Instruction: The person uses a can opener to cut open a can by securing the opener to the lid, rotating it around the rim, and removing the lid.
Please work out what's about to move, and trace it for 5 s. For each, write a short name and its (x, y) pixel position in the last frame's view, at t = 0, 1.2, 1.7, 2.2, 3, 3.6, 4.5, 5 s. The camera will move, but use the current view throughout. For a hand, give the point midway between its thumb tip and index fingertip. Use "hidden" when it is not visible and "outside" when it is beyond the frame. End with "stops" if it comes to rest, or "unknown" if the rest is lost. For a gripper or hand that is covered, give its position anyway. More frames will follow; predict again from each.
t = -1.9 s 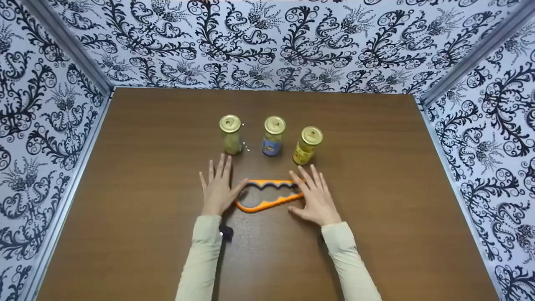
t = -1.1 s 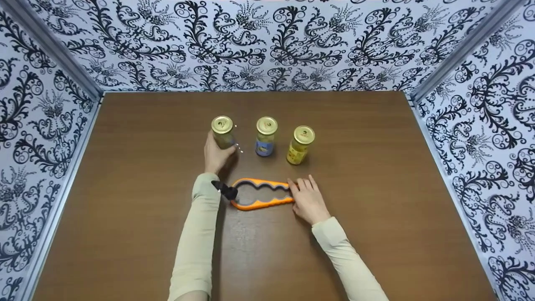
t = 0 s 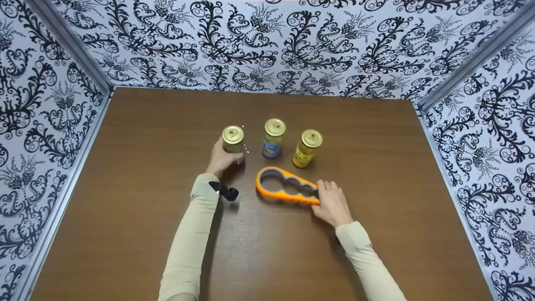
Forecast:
orange and grey jar opener: (288, 187) (304, 156) (285, 155) (279, 157) (280, 160) (279, 159) (280, 161) (284, 171)
glass jar with blue label and pale green contents: (234, 148) (255, 165) (269, 168) (279, 175) (281, 177) stops
gold jar lid: (233, 135) (256, 150) (272, 155) (284, 159) (285, 160) (283, 160) (284, 162) (288, 169)
left hand: (240, 149) (262, 164) (275, 171) (287, 176) (288, 175) (286, 176) (286, 181) unknown
right hand: (318, 197) (338, 169) (322, 165) (315, 167) (323, 168) stops

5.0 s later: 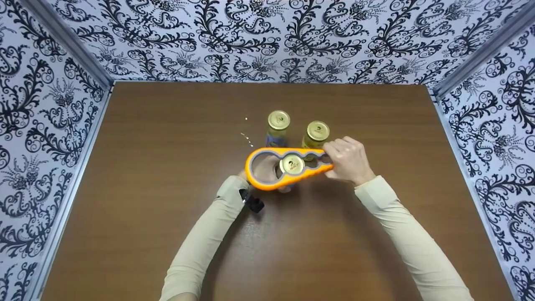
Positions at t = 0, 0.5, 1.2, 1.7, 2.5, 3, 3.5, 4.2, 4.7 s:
orange and grey jar opener: (288, 166) (297, 161) (321, 161) (325, 167) (318, 176) (315, 177) (312, 178) (303, 179) (297, 179)
glass jar with blue label and pale green contents: (283, 175) (283, 175) (263, 160) (248, 145) (235, 129) stops
gold jar lid: (293, 165) (301, 160) (324, 162) (328, 168) (321, 176) (318, 178) (315, 179) (306, 180) (300, 180)
right hand: (327, 160) (337, 162) (359, 171) (365, 178) (354, 186) (353, 187) (350, 186) (340, 185) (334, 185)

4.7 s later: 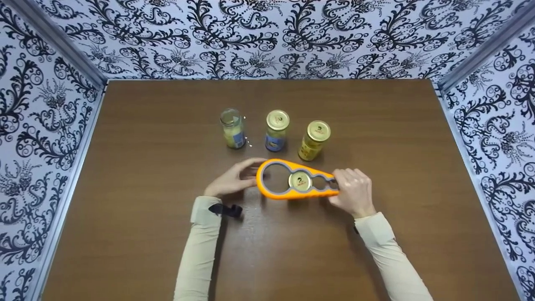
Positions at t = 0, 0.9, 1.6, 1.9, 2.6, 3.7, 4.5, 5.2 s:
orange and grey jar opener: (297, 181) (284, 183) (280, 185) (280, 188) (293, 183) (307, 177) stops
gold jar lid: (300, 181) (287, 183) (283, 185) (283, 188) (278, 183) (250, 167) (236, 164) (240, 164)
left hand: (265, 174) (289, 180) (287, 176) (286, 179) (284, 185) (258, 171) (242, 169) (244, 166)
right hand: (336, 186) (322, 186) (318, 185) (317, 182) (321, 182) (336, 180) (338, 182) (342, 186)

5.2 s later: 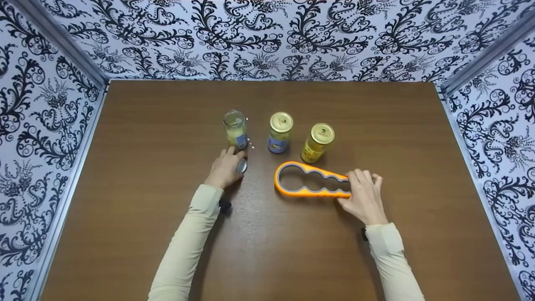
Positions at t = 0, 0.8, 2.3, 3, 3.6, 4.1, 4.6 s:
orange and grey jar opener: (312, 181) (314, 183) (315, 182) (316, 181) (321, 174) (307, 163) (294, 164)
glass jar with blue label: (279, 137) (279, 137) (280, 138) (279, 146) (277, 158) (282, 166) (287, 175)
gold jar lid: (281, 122) (281, 122) (281, 123) (281, 132) (280, 144) (285, 154) (291, 163)
left hand: (246, 168) (251, 163) (285, 135) (286, 143) (286, 154) unknown
right hand: (345, 189) (346, 193) (345, 198) (349, 193) (354, 182) (346, 171) (334, 169)

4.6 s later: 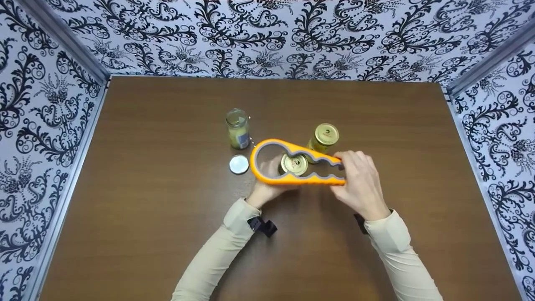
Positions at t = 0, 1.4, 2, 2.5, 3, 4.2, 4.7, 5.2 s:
orange and grey jar opener: (297, 165) (292, 172) (298, 188) (306, 162) (315, 152) (326, 159) (328, 159) (325, 164)
glass jar with blue label: (290, 176) (292, 181) (290, 177) (288, 173) (283, 159) (282, 130) stops
gold jar lid: (294, 164) (298, 172) (304, 183) (312, 162) (321, 153) (331, 162) (333, 162) (330, 167)
right hand: (338, 170) (324, 171) (322, 170) (337, 162) (344, 164) (354, 175) (356, 177) (351, 181)

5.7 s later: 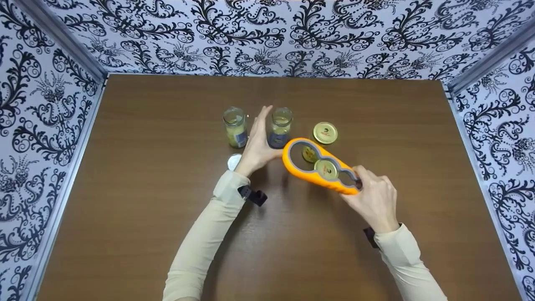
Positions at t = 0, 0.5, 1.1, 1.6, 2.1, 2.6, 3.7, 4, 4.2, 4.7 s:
orange and grey jar opener: (322, 167) (323, 167) (319, 170) (314, 171) (306, 174) (298, 176) (290, 171) (290, 169) (292, 168) (304, 162)
gold jar lid: (326, 170) (328, 170) (323, 172) (318, 173) (310, 176) (303, 178) (294, 172) (294, 171) (292, 169) (287, 171)
left hand: (283, 132) (271, 148) (277, 173) (283, 186) (288, 184) (292, 178) (288, 167) stops
right hand: (348, 184) (348, 186) (343, 187) (339, 188) (330, 190) (322, 189) (315, 182) (317, 180) (319, 180) (332, 175)

